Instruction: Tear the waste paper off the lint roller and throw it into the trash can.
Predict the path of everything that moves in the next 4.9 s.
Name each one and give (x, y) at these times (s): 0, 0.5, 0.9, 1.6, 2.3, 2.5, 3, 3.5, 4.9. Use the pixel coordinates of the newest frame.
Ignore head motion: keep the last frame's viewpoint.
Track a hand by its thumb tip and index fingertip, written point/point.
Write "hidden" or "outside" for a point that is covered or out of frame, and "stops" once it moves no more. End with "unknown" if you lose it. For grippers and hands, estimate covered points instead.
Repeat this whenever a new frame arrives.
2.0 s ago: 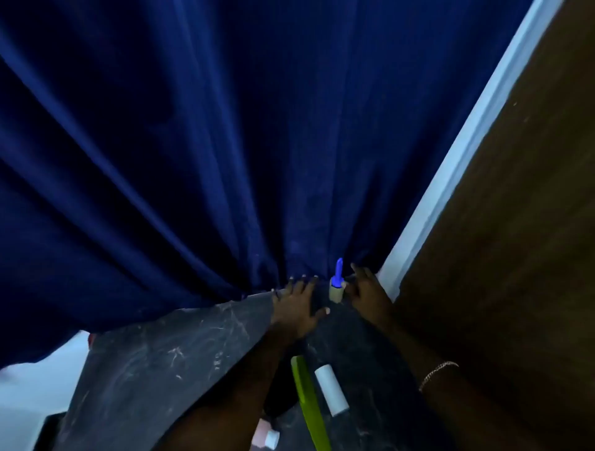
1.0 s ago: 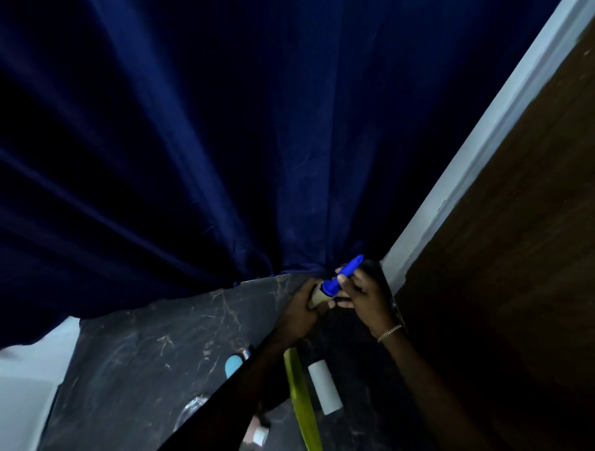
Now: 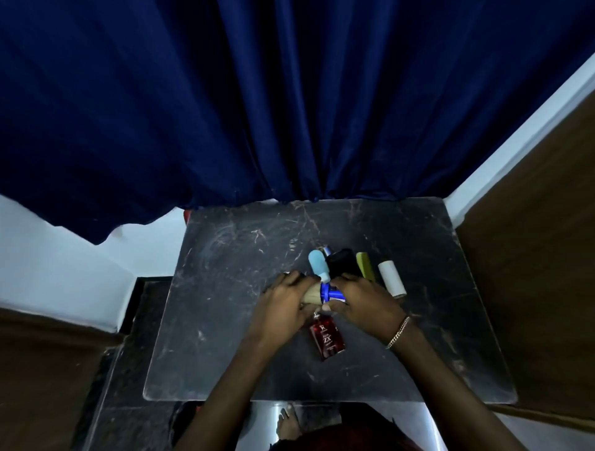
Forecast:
blue lint roller handle: (329, 293) (315, 294) (337, 285) (248, 317) outside outside (177, 432) (193, 413) (191, 390)
brown cardboard lint roll: (311, 294) (291, 293) (245, 290) (156, 365) outside outside outside outside hidden
left hand: (317, 305)/(319, 276) (296, 305)/(298, 275) (254, 305)/(250, 274) (149, 355)/(155, 341) outside outside outside (177, 450)/outside (169, 424)/(139, 399)
right hand: (324, 303)/(333, 287) (309, 305)/(321, 292) (343, 298)/(348, 284) (250, 323)/(249, 330) outside outside (181, 444)/(184, 437) (198, 422)/(198, 418) (191, 405)/(190, 398)

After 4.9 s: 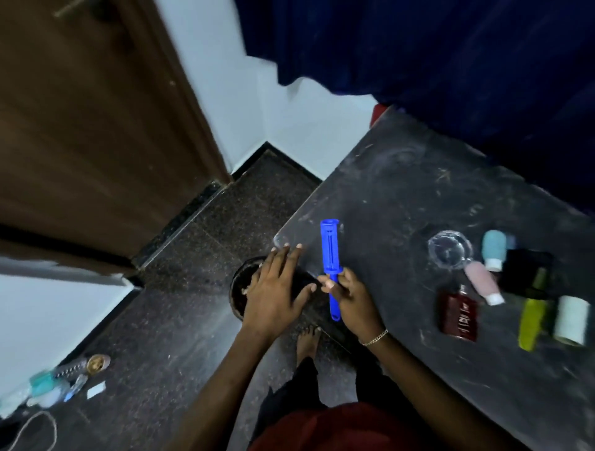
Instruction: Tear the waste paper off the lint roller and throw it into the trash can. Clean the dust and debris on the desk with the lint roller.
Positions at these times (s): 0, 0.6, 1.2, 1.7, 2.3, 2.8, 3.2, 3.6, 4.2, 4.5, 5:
blue lint roller handle: (332, 270) (532, 310) outside outside outside outside outside outside outside (585, 341) (592, 348)
white lint roll: (571, 320) (571, 320) (571, 320) (567, 328) (570, 331) outside outside (594, 292) (548, 284) (548, 308) (558, 318)
left hand: (313, 283)/(296, 245) (481, 307)/(489, 264) (586, 336)/outside (570, 326)/(589, 337) (572, 331)/(588, 337) outside outside (588, 303)/outside (547, 301)/(581, 282) (549, 328)/(587, 311) (555, 337)/outside
right hand: (327, 281)/(326, 275) (516, 322)/(515, 315) outside outside outside outside outside outside outside outside/(591, 341) (592, 350)/(584, 345)

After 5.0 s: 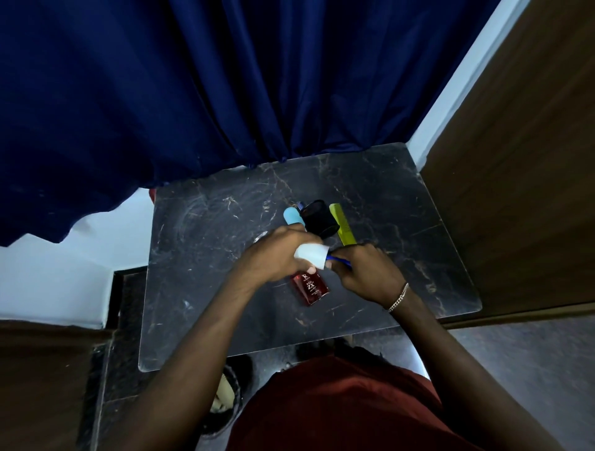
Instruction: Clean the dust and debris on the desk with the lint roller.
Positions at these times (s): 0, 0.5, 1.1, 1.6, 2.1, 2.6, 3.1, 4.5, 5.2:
blue lint roller handle: (333, 259) (331, 272) (438, 269) (439, 262) (427, 262) (388, 268) (447, 262) (399, 260) (444, 259)
white lint roll: (311, 255) (312, 260) (434, 248) (434, 241) (423, 242) (380, 248) (444, 242) (392, 240) (442, 239)
left hand: (313, 271)/(325, 241) (305, 276)/(322, 227) (338, 267)/(327, 228) (366, 266)/(344, 236) (365, 262)/(343, 232) (365, 264)/(344, 235) (355, 265)/(334, 235) (349, 268)/(327, 241) (351, 268)/(328, 240)
right hand: (329, 262)/(333, 258) (330, 277)/(335, 280) (436, 271)/(442, 274) (436, 270)/(444, 267) (424, 268)/(434, 267) (390, 272)/(396, 268) (444, 267)/(453, 272) (398, 266)/(407, 267) (443, 264)/(451, 270)

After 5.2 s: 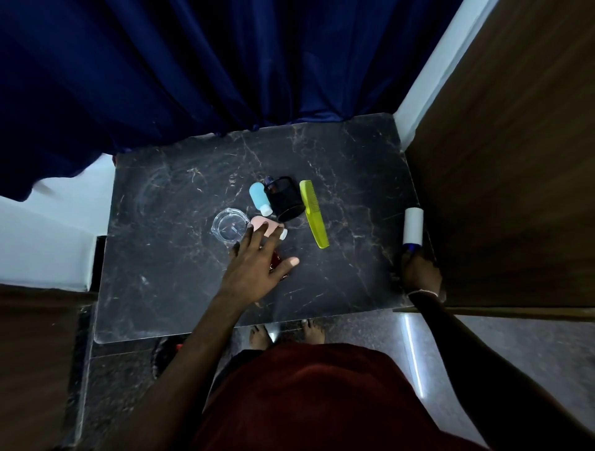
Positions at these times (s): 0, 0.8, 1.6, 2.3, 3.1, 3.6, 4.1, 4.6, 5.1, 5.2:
blue lint roller handle: (412, 247) (350, 246) (412, 247) (341, 245) (420, 248) (349, 245) (382, 244) (408, 245) (340, 243) (337, 243)
white lint roll: (413, 226) (346, 225) (413, 226) (336, 224) (422, 227) (345, 224) (380, 221) (408, 222) (337, 221) (334, 221)
left hand: (295, 257)/(280, 224) (288, 263)/(274, 230) (291, 262)/(276, 228) (286, 266)/(272, 234) (293, 267)/(279, 233) (292, 265)/(278, 231) (296, 263)/(281, 231) (304, 261)/(287, 231) (275, 260)/(261, 228) (271, 261)/(257, 228)
right hand: (409, 254)/(418, 259) (348, 252)/(358, 250) (408, 256)/(419, 261) (340, 255)/(350, 249) (416, 259)/(425, 266) (348, 257)/(359, 251) (377, 253)/(388, 257) (404, 255)/(413, 262) (338, 254)/(348, 256) (334, 254)/(345, 255)

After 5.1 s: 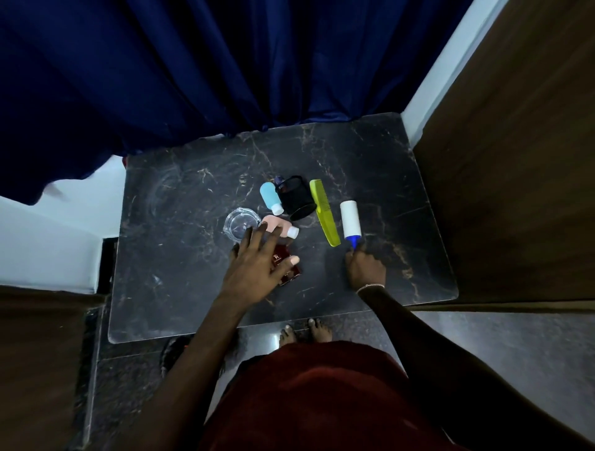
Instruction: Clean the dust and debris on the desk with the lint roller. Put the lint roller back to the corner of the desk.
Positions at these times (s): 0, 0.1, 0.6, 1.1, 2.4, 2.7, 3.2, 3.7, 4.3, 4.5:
blue lint roller handle: (353, 240) (351, 241) (415, 243) (371, 239) (365, 100) stops
white lint roll: (351, 219) (348, 218) (418, 221) (367, 219) (357, 129) stops
left hand: (293, 256)/(277, 226) (290, 258)/(274, 226) (292, 264)/(280, 231) (318, 233)/(303, 205) (362, 120)/(355, 113) (360, 120)/(353, 112) (357, 125)/(348, 110) (344, 121)/(332, 108) (303, 148)/(288, 125) (288, 173)/(273, 168)
right hand: (352, 252)/(362, 253) (348, 251)/(358, 252) (408, 252)/(419, 259) (369, 245)/(380, 246) (365, 82)/(375, 81) (363, 84)/(370, 86) (361, 94)/(367, 95) (358, 93)/(369, 80) (326, 126)/(343, 95) (305, 167)/(318, 148)

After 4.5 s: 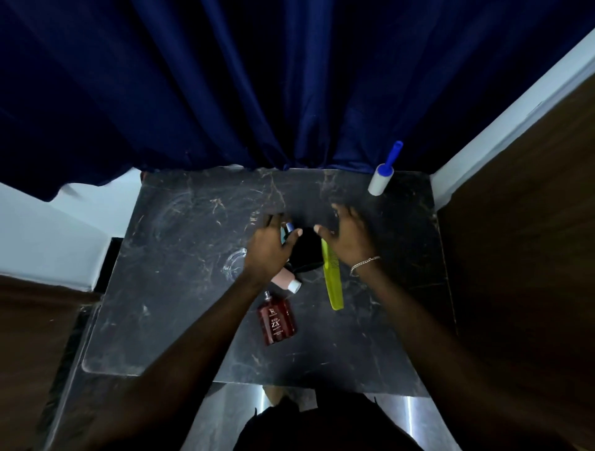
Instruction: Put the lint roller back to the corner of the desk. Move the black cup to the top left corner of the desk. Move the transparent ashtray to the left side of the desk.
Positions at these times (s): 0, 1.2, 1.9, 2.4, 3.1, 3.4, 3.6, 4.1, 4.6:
black mesh cup: (306, 249) (278, 222) (174, 194) (156, 180) stops
left hand: (298, 230)/(284, 220) (277, 235)/(267, 229) (168, 213)/(157, 197) (148, 201)/(142, 180) (154, 199)/(142, 182) (154, 200)/(142, 182) (150, 206)/(136, 188) (176, 248)/(167, 219) (227, 264)/(222, 254)
right hand: (317, 227)/(335, 207) (285, 235)/(294, 217) (175, 217)/(185, 191) (163, 197)/(172, 176) (164, 195)/(169, 171) (166, 197)/(172, 172) (167, 203)/(180, 170) (213, 253)/(225, 221) (250, 264)/(257, 252)

